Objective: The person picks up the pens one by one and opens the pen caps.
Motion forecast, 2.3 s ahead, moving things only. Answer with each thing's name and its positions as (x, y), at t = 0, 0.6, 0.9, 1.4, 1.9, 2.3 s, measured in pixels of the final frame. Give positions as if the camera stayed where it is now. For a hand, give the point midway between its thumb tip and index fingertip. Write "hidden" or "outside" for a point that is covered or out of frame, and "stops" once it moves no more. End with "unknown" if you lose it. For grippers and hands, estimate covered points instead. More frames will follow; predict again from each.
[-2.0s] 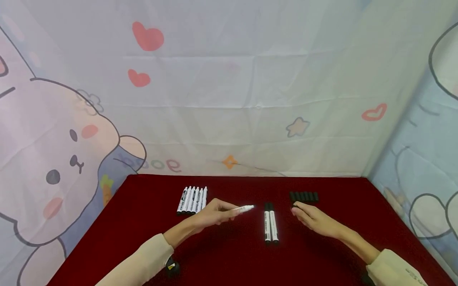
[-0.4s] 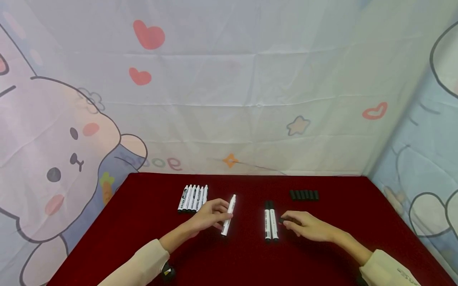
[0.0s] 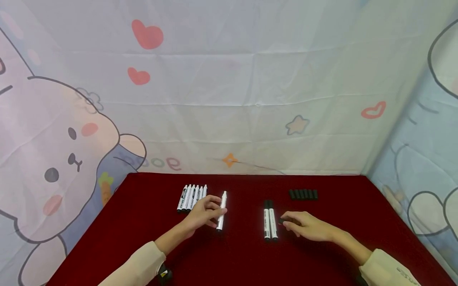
white marker pen: (222, 211) (211, 211) (202, 207) (188, 204) (180, 199) hidden
left hand: (223, 202) (212, 200) (203, 198) (191, 195) (184, 192) unknown

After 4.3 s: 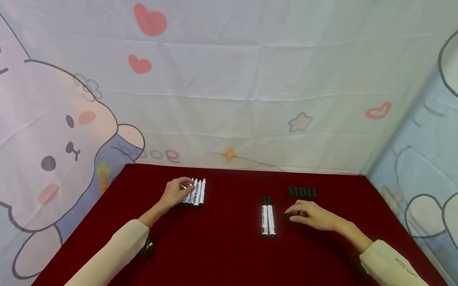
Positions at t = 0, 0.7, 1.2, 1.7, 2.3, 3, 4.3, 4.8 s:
white marker pen: (265, 220) (265, 220) (265, 220) (265, 220) (265, 220) (263, 221) (243, 217) (244, 216)
black pen cap: (288, 216) (291, 209) (300, 195) (319, 185) (318, 191) stops
black pen cap: (265, 200) (265, 200) (265, 200) (265, 200) (265, 200) (264, 202) (259, 215) (260, 222)
left hand: (195, 183) (221, 193) (238, 204) (252, 205) (260, 206) (260, 208) (242, 211) (242, 208)
right hand: (283, 212) (288, 206) (294, 193) (312, 183) (312, 188) (313, 189) (295, 197) (276, 207)

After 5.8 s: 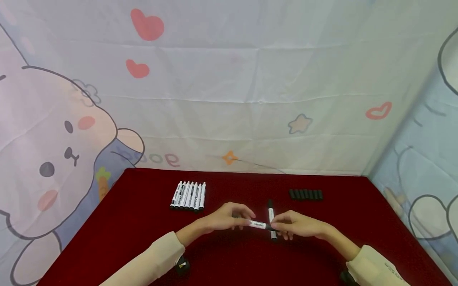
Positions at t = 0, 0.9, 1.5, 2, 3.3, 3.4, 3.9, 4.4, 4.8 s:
white marker pen: (253, 223) (254, 227) (252, 226) (252, 220) (238, 217) (237, 218) (235, 215) (233, 215) (226, 212)
black pen cap: (271, 227) (272, 230) (272, 223) (271, 217) (275, 222) (275, 223) (276, 225) stops
left hand: (250, 216) (256, 225) (255, 222) (250, 216) (240, 210) (240, 210) (236, 208) (235, 206) (229, 204)

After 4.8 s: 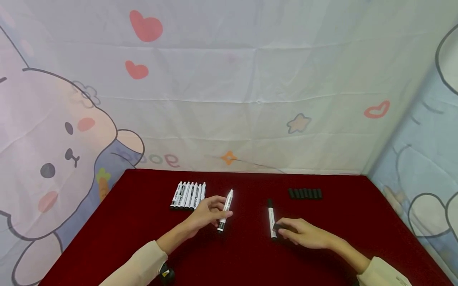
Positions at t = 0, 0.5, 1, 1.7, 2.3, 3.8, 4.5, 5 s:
white marker pen: (226, 211) (210, 205) (197, 199) (185, 197) (176, 189) (173, 195) stops
black pen cap: (277, 227) (277, 227) (278, 228) (278, 230) (279, 229) (283, 230) (287, 230) (295, 227)
left hand: (229, 203) (214, 197) (201, 191) (190, 189) (181, 183) (177, 189) (188, 192) (209, 201)
right hand: (272, 225) (272, 226) (274, 227) (273, 229) (275, 229) (278, 230) (283, 229) (289, 222)

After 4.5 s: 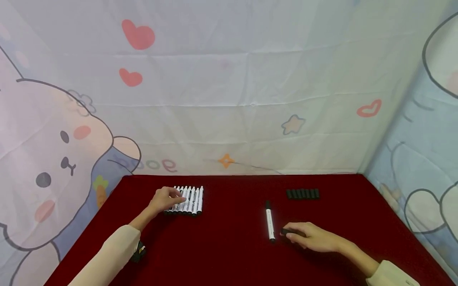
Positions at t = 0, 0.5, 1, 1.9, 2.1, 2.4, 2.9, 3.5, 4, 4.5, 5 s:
white marker pen: (270, 224) (270, 224) (270, 224) (270, 224) (270, 224) (270, 224) (271, 223) (260, 226) (246, 229) (236, 225) (240, 219)
black pen cap: (285, 231) (292, 227) (302, 214) (320, 184) (323, 182) (324, 188) (320, 192) stops
black pen cap: (268, 204) (268, 204) (268, 204) (268, 204) (268, 204) (268, 204) (269, 204) (268, 209) (261, 215) (253, 224) (260, 224)
left hand: (186, 196) (206, 204) (224, 213) (251, 214) (259, 214) (265, 210) (269, 211) (259, 216) (246, 220) (234, 217) (238, 213)
right hand: (280, 230) (286, 223) (296, 213) (313, 182) (316, 181) (317, 185) (314, 188) (314, 188) (312, 189) (309, 194) (278, 206)

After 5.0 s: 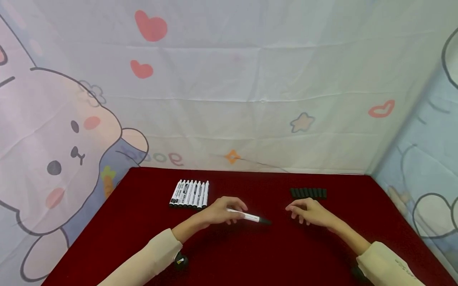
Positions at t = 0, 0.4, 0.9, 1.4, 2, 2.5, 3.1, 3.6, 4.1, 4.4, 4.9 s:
white marker pen: (245, 215) (250, 216) (249, 222) (248, 222) (248, 224) (246, 225) (235, 211) (232, 212) (228, 212) (225, 212) (220, 211)
black pen cap: (265, 222) (271, 221) (267, 226) (265, 228) hidden hidden (279, 212) (275, 216) (273, 218) (275, 220) (279, 222)
left hand: (243, 210) (247, 210) (246, 215) (249, 221) (250, 220) (248, 221) (237, 209) (231, 208) (229, 209) (226, 208) (220, 203)
right hand: (283, 204) (266, 213) (264, 222) (263, 225) (259, 229) (258, 227) (272, 216) (269, 216) (267, 215) (269, 219) (273, 220)

